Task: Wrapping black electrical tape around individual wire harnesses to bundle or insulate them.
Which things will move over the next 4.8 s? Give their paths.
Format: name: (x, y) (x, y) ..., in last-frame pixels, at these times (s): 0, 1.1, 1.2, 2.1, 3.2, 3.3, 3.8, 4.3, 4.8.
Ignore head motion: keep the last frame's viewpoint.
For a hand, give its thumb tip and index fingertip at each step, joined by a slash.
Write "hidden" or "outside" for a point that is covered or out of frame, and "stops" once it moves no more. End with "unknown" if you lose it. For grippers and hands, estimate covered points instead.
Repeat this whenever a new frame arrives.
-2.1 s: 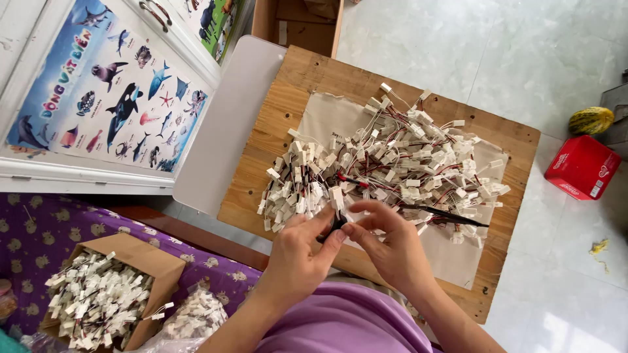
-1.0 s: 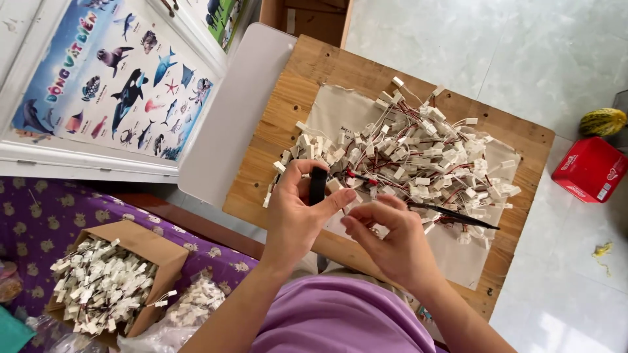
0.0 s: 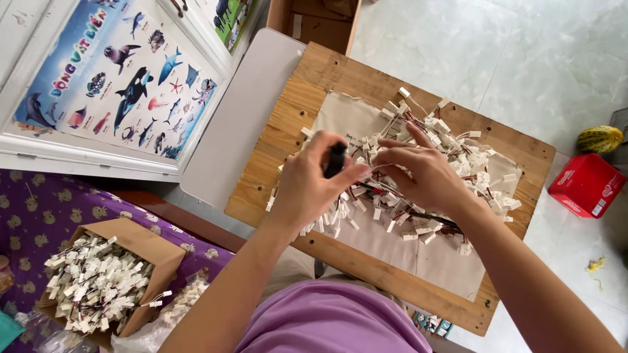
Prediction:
black electrical tape roll: (335, 160) (329, 160) (339, 177) (354, 200) (381, 207) (392, 206) (357, 221) (344, 238) (325, 209)
wire harness with white connectors: (381, 176) (367, 184) (368, 185) (373, 187) (380, 213) (378, 214) (352, 205) (355, 224) (356, 217)
left hand: (362, 163)/(339, 148) (350, 179)/(345, 151) (345, 188)/(347, 158) (372, 184)/(340, 139) (359, 162)/(342, 125) (400, 200)/(368, 112) (355, 232)/(347, 200) (357, 234)/(354, 225) (327, 206)/(331, 198)
right hand: (381, 171)/(373, 164) (373, 201)/(377, 203) (373, 201)/(379, 201) (375, 205)/(377, 198) (382, 232)/(377, 241) (387, 227)/(379, 233) (378, 222)/(368, 221) (367, 229)/(367, 222) (363, 219)/(351, 218)

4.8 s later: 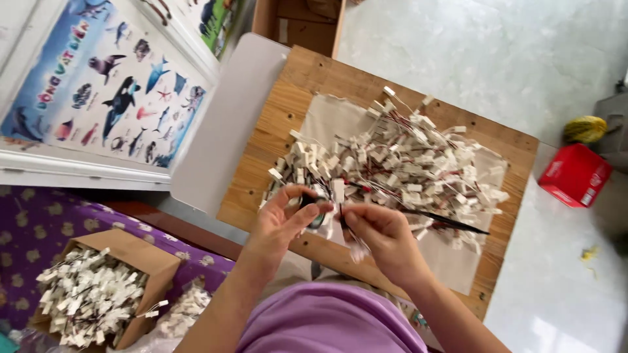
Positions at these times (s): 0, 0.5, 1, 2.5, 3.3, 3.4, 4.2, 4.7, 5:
black electrical tape roll: (313, 210) (316, 190) (293, 161) (318, 164) (353, 201) (353, 203) (357, 188) (365, 212) (353, 221)
wire harness with white connectors: (343, 216) (343, 232) (320, 185) hidden hidden hidden hidden hidden hidden
wire harness with white connectors: hidden hidden hidden (350, 180) (358, 187) (359, 188) (372, 197) (373, 196) (357, 236)
left hand: (315, 206)/(319, 199) (339, 200)/(325, 179) (313, 162)/(299, 151) (335, 172)/(327, 154) (356, 202)/(331, 147) (356, 199)/(330, 145) (357, 180)/(342, 119) (359, 245)/(334, 172) (327, 180)/(333, 142)
right hand: (351, 217)/(340, 217) (347, 216)/(335, 222) (378, 150)/(365, 139) (352, 186)/(355, 185) (365, 204)/(365, 196) (365, 204)/(365, 197) (362, 221)/(360, 216) (388, 204)/(377, 202) (361, 251)/(361, 253)

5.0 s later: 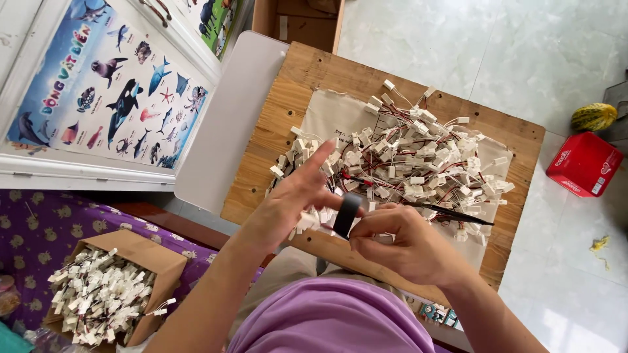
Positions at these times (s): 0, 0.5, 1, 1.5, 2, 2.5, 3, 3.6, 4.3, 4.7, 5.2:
black electrical tape roll: (346, 215) (340, 218) (335, 215) (333, 213) (318, 226) (312, 212) (331, 185) (322, 171) (314, 171) (295, 149) (264, 166)
wire harness with white connectors: (351, 229) (349, 201) (346, 194) (358, 193) (344, 216) (353, 206) (353, 224) (351, 212) (333, 189) (320, 179) hidden
bunch of taped wire harnesses: (302, 177) (302, 177) (302, 177) (302, 177) (302, 177) (302, 177) (302, 177) (302, 177) (302, 177) (302, 177) (281, 173)
left hand: (319, 173)/(325, 136) (333, 232)/(315, 207) (335, 228)/(344, 204) (339, 214)/(341, 191) (337, 223)/(337, 219) (314, 192)/(319, 199) (344, 200)/(340, 166) (357, 184)/(332, 157) (345, 178)/(325, 156) (323, 159)/(298, 141) (324, 186)/(270, 158)
right hand: (356, 245)/(356, 247) (367, 215)/(359, 214) (353, 207)/(347, 195) (361, 203)/(354, 201) (346, 228)/(344, 215) (352, 216)/(342, 212) (356, 221)/(350, 228) (359, 207)/(346, 217) (333, 202)/(327, 208) (347, 227)/(336, 217) (301, 227)/(315, 195)

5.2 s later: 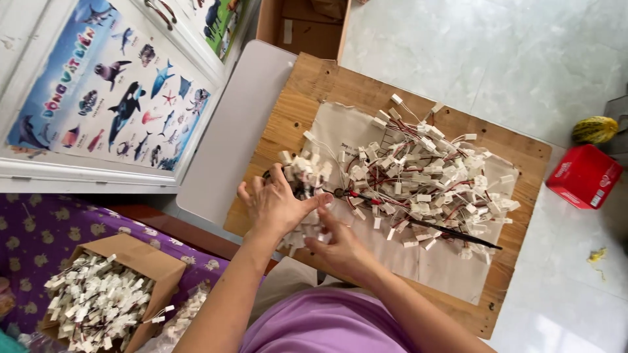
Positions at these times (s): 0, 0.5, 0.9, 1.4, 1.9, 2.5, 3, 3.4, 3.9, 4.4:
black electrical tape roll: (273, 176) (285, 171) (285, 171) hidden hidden hidden hidden (7, 211) (382, 204) (403, 206)
bunch of taped wire harnesses: (300, 199) (292, 204) (297, 214) (281, 230) (236, 245) (163, 184) (152, 268) stops
left hand: (334, 200)/(278, 168) (323, 203)/(288, 157) (305, 178)/(290, 166) (286, 190)/(286, 189) (253, 202)/(264, 199) (147, 179)/(164, 170) (68, 187)/(77, 190) (27, 194)/(12, 210) (390, 229)/(392, 225) (416, 229)/(410, 224)
right hand: (309, 240)/(323, 206) (300, 259)/(307, 218) (323, 257)/(314, 237) (338, 224)/(330, 211) (266, 231)/(276, 206) (271, 251)/(266, 244) unknown

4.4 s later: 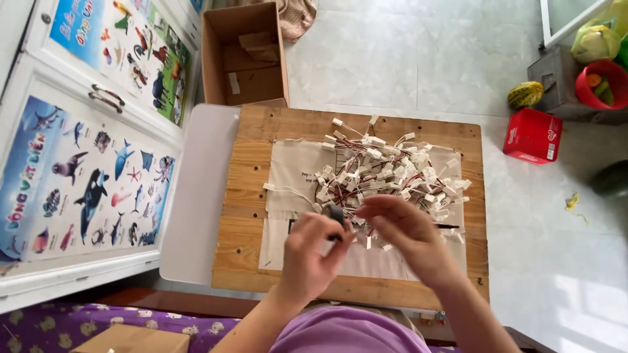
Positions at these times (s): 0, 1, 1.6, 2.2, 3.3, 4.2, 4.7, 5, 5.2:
black electrical tape roll: (334, 222) (299, 216) (332, 223) (332, 219) (330, 216) (344, 228) (345, 215) (336, 208) (328, 216)
wire harness with white connectors: hidden (335, 210) (332, 206) (331, 204) (340, 208) (347, 200) (351, 196) (335, 194) (332, 190)
left hand: (349, 239)/(341, 237) (301, 217)/(305, 210) (334, 230)/(315, 180) (333, 224)/(300, 178) (341, 208)/(305, 170) (330, 227)/(295, 159) (338, 234)/(314, 166) (341, 225)/(337, 190) (338, 221)/(337, 200)
right hand: (378, 220)/(368, 204) (349, 221)/(350, 219) (347, 217)/(346, 211) (349, 216)/(346, 212) (350, 218)/(346, 213) (363, 214)/(356, 212) (363, 208)/(357, 207) (350, 217)/(347, 214) (344, 213)/(346, 198)

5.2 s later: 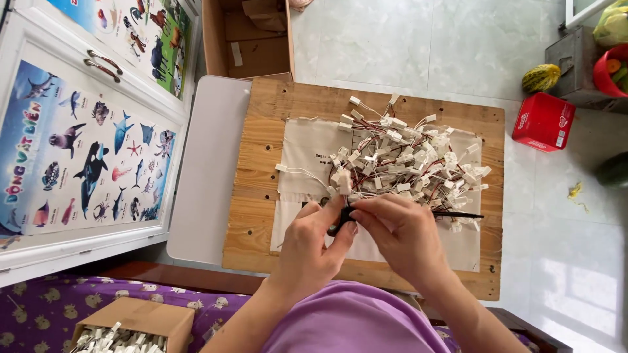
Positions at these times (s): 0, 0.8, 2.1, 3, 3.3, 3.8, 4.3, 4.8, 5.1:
black electrical tape roll: (342, 222) (324, 228) (299, 199) (316, 157) (321, 163) (305, 194) (295, 203) (343, 218) (348, 218)
wire harness with white connectors: (346, 197) (335, 209) (320, 208) (304, 238) stops
wire harness with white connectors: hidden hidden hidden (350, 162) (354, 175) (339, 198) (339, 206) (346, 204) (348, 207)
left hand: (353, 226)/(350, 204) (338, 223)/(341, 228) (323, 204)/(305, 185) (342, 159)/(328, 153) (342, 162)/(329, 155) (323, 194)/(312, 183) (313, 208)/(305, 193) (347, 222)/(312, 170) (348, 220)/(315, 169)
right hand: (358, 216)/(359, 200) (351, 225)/(349, 205) (326, 229)/(320, 223) (365, 182)/(360, 161) (385, 165)/(373, 139) (348, 204)/(347, 199) (359, 221)/(364, 218) (359, 222)/(359, 218) (359, 222)/(361, 224)

